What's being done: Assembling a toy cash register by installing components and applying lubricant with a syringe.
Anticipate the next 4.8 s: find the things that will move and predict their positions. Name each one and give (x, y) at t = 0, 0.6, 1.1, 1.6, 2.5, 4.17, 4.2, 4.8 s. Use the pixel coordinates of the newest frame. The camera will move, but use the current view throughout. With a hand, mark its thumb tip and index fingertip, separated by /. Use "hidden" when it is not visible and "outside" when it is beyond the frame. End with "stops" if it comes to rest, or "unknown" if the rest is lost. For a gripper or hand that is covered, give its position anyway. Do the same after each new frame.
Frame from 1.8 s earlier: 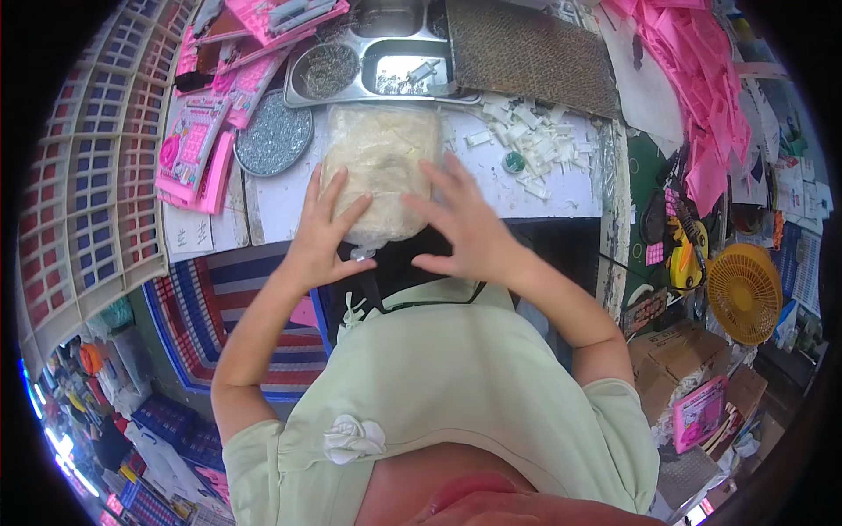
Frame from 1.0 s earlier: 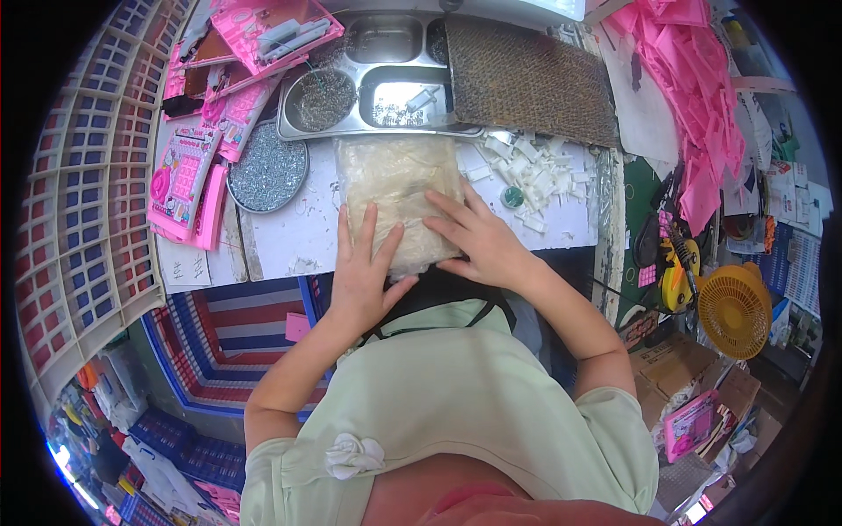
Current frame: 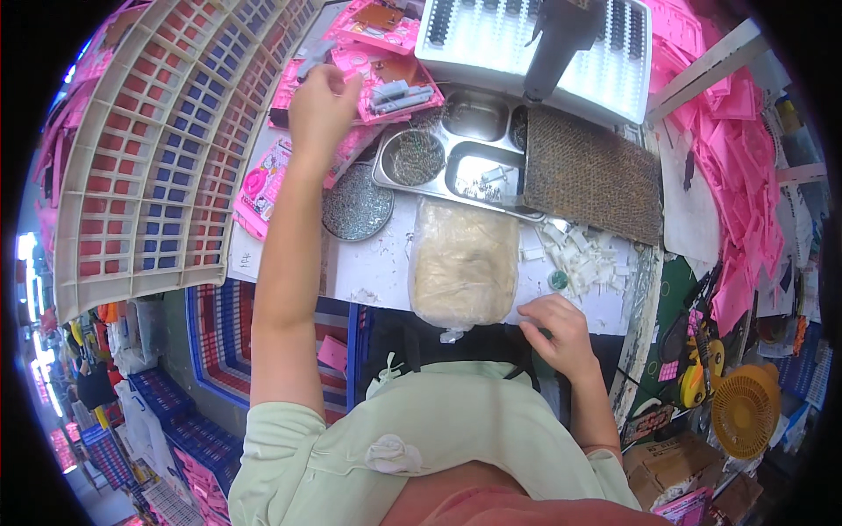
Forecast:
pink toy casing with circuit board: (384, 82) (320, 93) (469, 271) (461, 259) stops
left hand: (361, 74)/(343, 79) (256, 69)/(270, 53) (487, 237)/(496, 197) (439, 315)/(451, 304) (487, 268)/(480, 261) (415, 337)/(413, 334) (420, 344)/(418, 338) (422, 317)/(424, 307)
right hand: (526, 325)/(526, 313) (525, 310)/(523, 300) (508, 266)/(486, 251) (497, 271)/(515, 277) (512, 226)/(521, 219) (432, 323)/(432, 301) (433, 324)/(433, 302) (454, 324)/(452, 309)

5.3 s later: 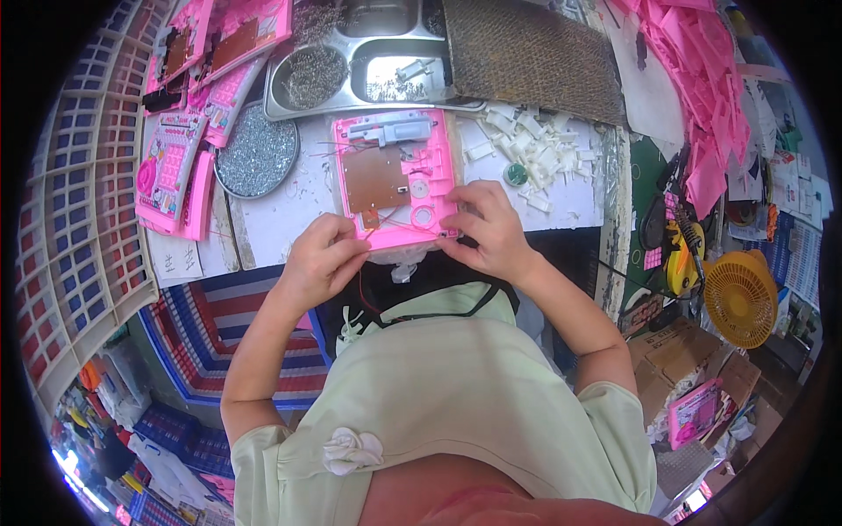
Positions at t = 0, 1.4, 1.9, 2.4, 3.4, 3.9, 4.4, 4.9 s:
white plastic latch: hidden hidden hidden hidden (524, 146) (529, 181) (529, 176) (454, 204)
left hand: (364, 257)/(361, 247) (382, 265)/(381, 257) (383, 266)/(379, 257) (370, 260)/(380, 237) (338, 150)/(337, 140) (434, 78)/(423, 69) (413, 99)/(415, 91) (419, 225)/(426, 210)
right hand: (443, 240)/(450, 222) outside outside (434, 224)/(432, 212) (507, 146)/(505, 132) (520, 192)/(519, 166) (524, 175)/(525, 160) (469, 206)/(467, 197)

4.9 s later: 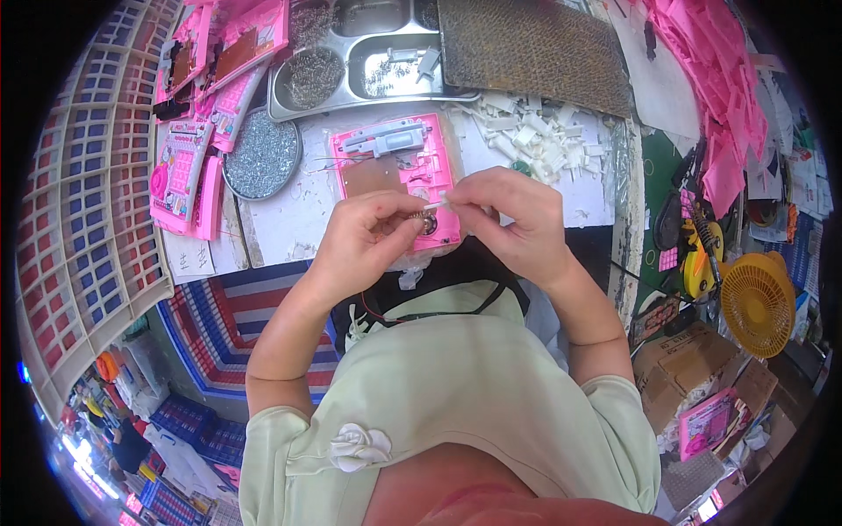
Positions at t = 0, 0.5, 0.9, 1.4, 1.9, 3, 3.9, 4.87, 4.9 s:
white plastic latch: (445, 203) (447, 256) (489, 196) (481, 196) (476, 215) (493, 213) (504, 216) (434, 194) (433, 193)
small metal spring: (425, 208) (424, 263) hidden hidden hidden hidden hidden (403, 190) (402, 190)
left hand: (414, 224)/(423, 209) (417, 280)/(430, 265) (405, 180)/(395, 174) (409, 173)/(404, 160) (402, 216)/(409, 200) (409, 181)/(396, 179) (431, 198)/(432, 184) (393, 193)/(390, 189) (394, 194)/(391, 189)
right hand: (461, 204)/(458, 195) (463, 269)/(451, 244) (495, 213)/(492, 186) (490, 213)/(487, 184) (485, 229)/(483, 204) (500, 224)/(494, 196) (512, 230)/(506, 201) (453, 200)/(445, 181) (452, 199)/(445, 179)

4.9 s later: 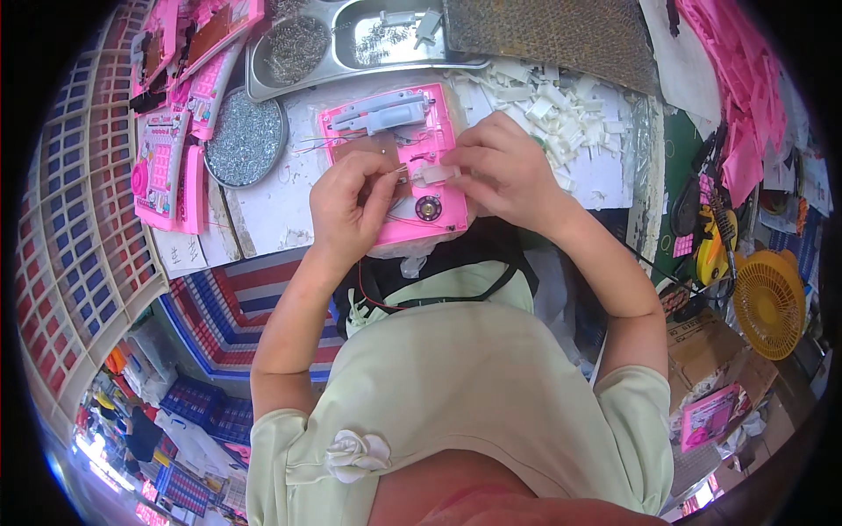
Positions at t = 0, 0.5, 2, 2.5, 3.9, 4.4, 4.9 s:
left hand: (393, 174)/(389, 169) (398, 177)/(390, 171) (402, 184)/(398, 176) (405, 196)/(399, 179) (395, 188)/(404, 168) (400, 187)/(403, 171) (398, 177)/(396, 150)
right hand: (459, 179)/(450, 158) (458, 186)/(450, 170) (457, 176)/(449, 159) (441, 147)/(434, 131) (427, 148)/(418, 133) (427, 149)/(421, 140) (437, 157)/(422, 139)

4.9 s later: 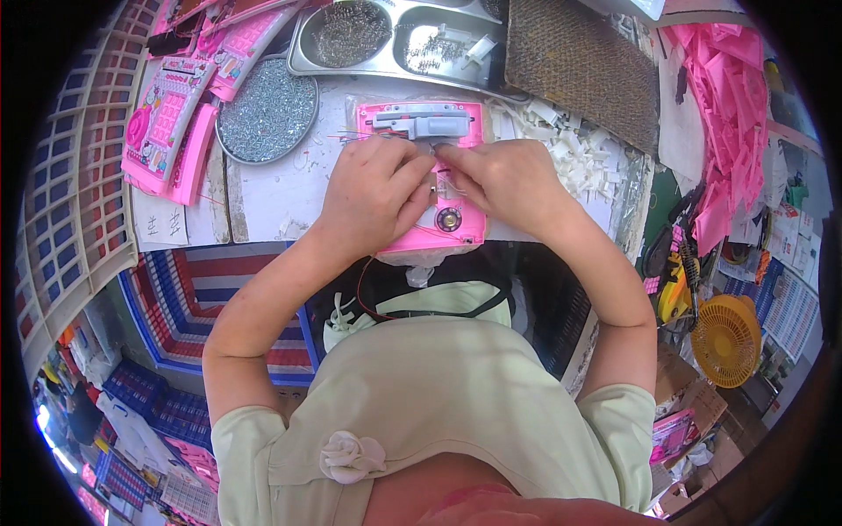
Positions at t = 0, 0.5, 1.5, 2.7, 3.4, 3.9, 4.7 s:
small gray metal piece: hidden hidden (564, 215) (558, 213) (616, 176) hidden hidden
left hand: (423, 188)/(430, 161) (424, 191)/(433, 167) (408, 200)/(433, 168) (543, 211)/(546, 193) (500, 218)/(529, 198) (472, 201)/(499, 184) (468, 245)/(490, 246)
right hand: (460, 175)/(448, 156) (466, 183)/(447, 160) (582, 228)/(581, 210) (554, 225)/(565, 212) (604, 186)/(619, 170) (629, 267)/(644, 249) unknown

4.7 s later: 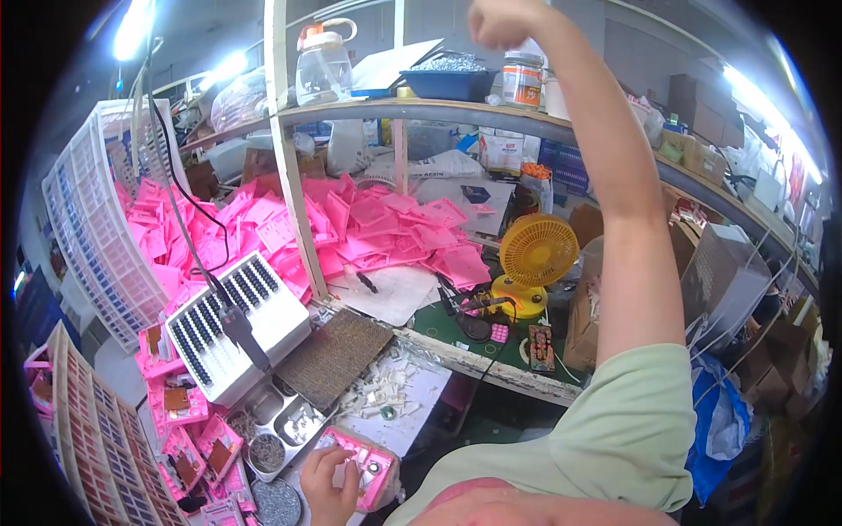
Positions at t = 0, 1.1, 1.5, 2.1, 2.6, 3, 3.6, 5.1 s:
clear plastic syringe: hidden (429, 291) (388, 357) (438, 413) (431, 424) (423, 417) (419, 414) (404, 385)
left hand: (351, 460)/(346, 451) (384, 336)/(375, 310) (384, 372)/(378, 366) (370, 426)/(355, 421) (449, 440)/(416, 414) (445, 427)/(415, 405) (433, 419)/(405, 398) (423, 449)/(405, 432)
right hand: (489, 41)/(485, 40) (487, 256)/(478, 258) (403, 365)/(390, 348) (412, 403)/(415, 412) (407, 413)/(405, 427) (405, 412)/(403, 426) (407, 420)/(396, 409) (391, 404)/(390, 402)

